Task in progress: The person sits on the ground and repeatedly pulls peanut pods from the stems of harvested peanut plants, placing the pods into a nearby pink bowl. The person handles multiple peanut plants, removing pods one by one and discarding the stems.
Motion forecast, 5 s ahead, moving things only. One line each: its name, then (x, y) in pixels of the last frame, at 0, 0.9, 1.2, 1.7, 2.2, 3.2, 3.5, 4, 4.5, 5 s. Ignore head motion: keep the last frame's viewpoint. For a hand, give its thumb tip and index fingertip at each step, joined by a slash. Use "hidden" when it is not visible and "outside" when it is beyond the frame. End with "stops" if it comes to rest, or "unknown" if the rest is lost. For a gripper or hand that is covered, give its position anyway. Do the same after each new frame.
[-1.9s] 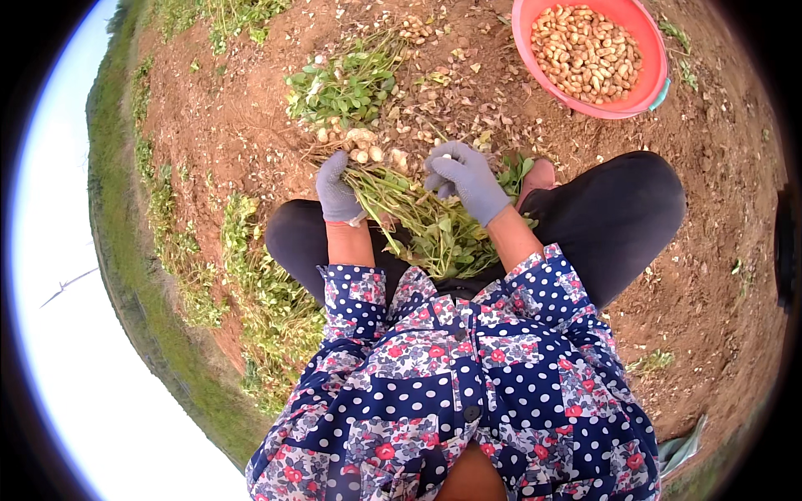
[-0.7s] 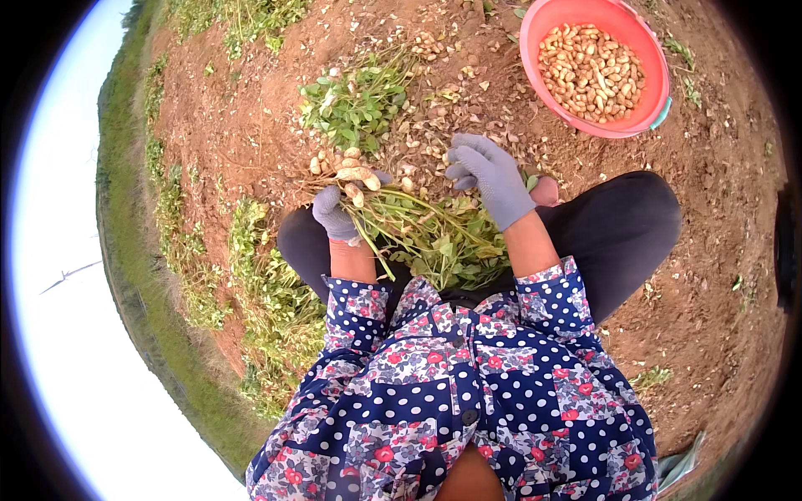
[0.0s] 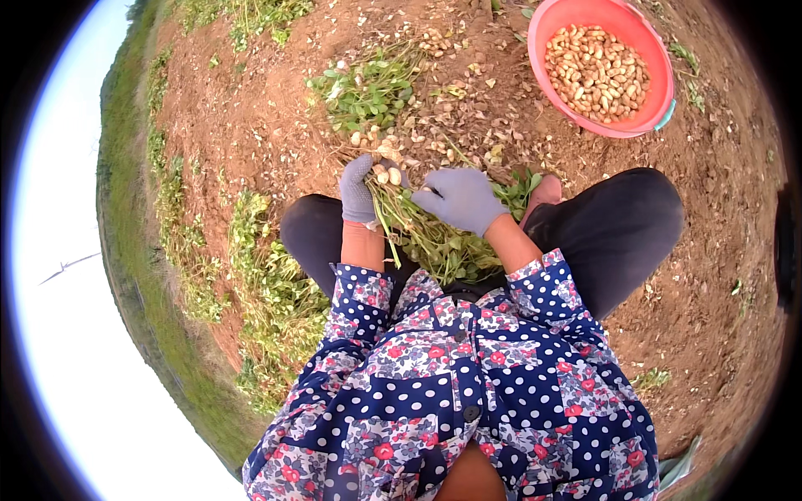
uprooted leafy peanut plant: (414, 219) (424, 214) (429, 216) (430, 214) (424, 217) (419, 195) (431, 218) (447, 235) (445, 231) (446, 228)
handful of peanut pods: (427, 189) hidden hidden (428, 164) (454, 146) hidden hidden hidden (486, 155) hidden
left hand: (364, 157)/(385, 155) (394, 159)/(406, 152) (406, 165)/(415, 156) (406, 160)/(415, 157) (389, 155)/(389, 150) (383, 149)/(396, 136) (408, 175)/(411, 156) (448, 192)/(446, 168) (420, 204)/(424, 179) (413, 197)/(417, 181)
right hand: (419, 199)/(436, 197) (432, 171)/(437, 180) (423, 182)/(432, 187) (434, 166)/(435, 175) (458, 144)/(454, 158) (424, 200)/(439, 169) (478, 165)/(479, 153) (443, 187)/(443, 166) (498, 144)/(478, 153) (468, 153)/(466, 151)

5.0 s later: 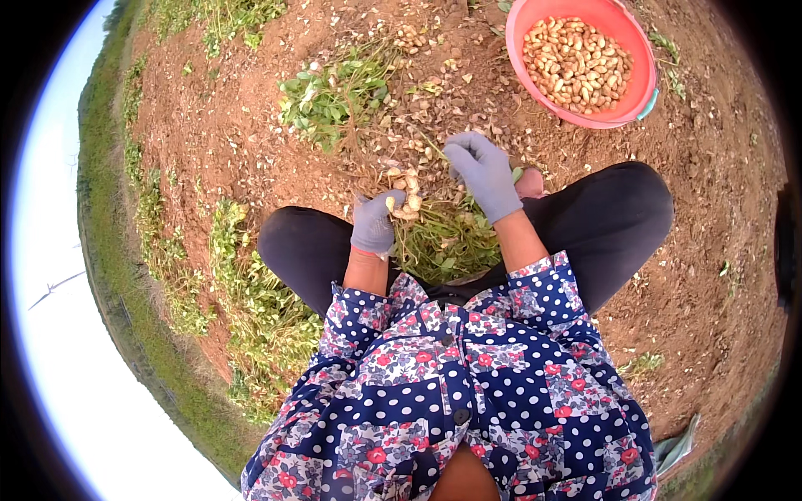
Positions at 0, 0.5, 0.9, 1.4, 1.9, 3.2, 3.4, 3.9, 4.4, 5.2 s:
uprooted leafy peanut plant: (429, 228) (423, 222) (414, 214) (430, 217) (431, 230) (424, 230) (416, 225) (421, 224) (425, 220) (425, 234)
handful of peanut pods: hidden hidden hidden hidden hidden (424, 183) (423, 184) (423, 186) (519, 95) hidden
left hand: (393, 198)/(396, 182) (389, 185)/(383, 175) (381, 199)/(366, 183) (398, 187)/(402, 176) (406, 199)/(408, 185) (403, 184)/(407, 178) (377, 170)/(379, 169) (409, 177)/(411, 175) (385, 188)/(391, 165) (406, 170)/(393, 192)
right hand: (448, 150)/(445, 149) (511, 132)/(505, 131) (542, 112)/(552, 114) (456, 122)/(452, 117) (439, 180)/(439, 182) (415, 188)/(421, 177) (449, 165)/(439, 167) (420, 197)/(427, 190) (542, 83)/(520, 80) (413, 207)/(420, 204)

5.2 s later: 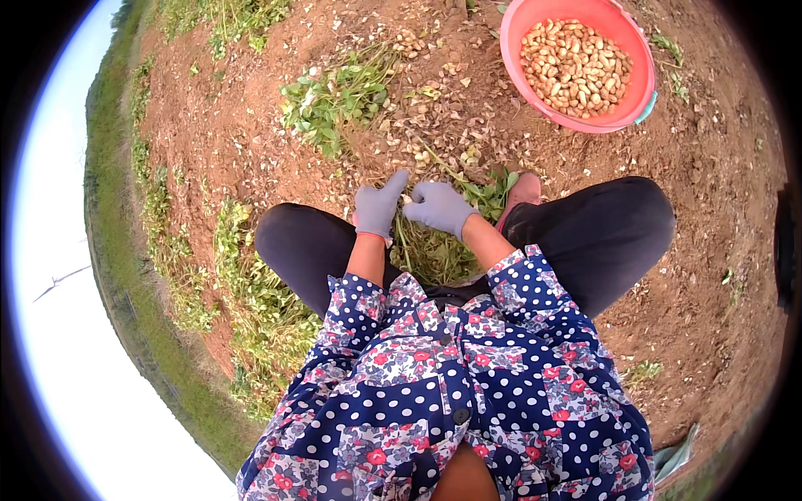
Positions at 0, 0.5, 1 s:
uprooted leafy peanut plant: (420, 238) (421, 217) (263, 166)
left hand: (401, 175)/(389, 196) (354, 177)/(368, 161) (190, 231)/(187, 215)
right hand: (407, 211)/(415, 208) (591, 103)/(567, 85) (560, 97)/(548, 89)

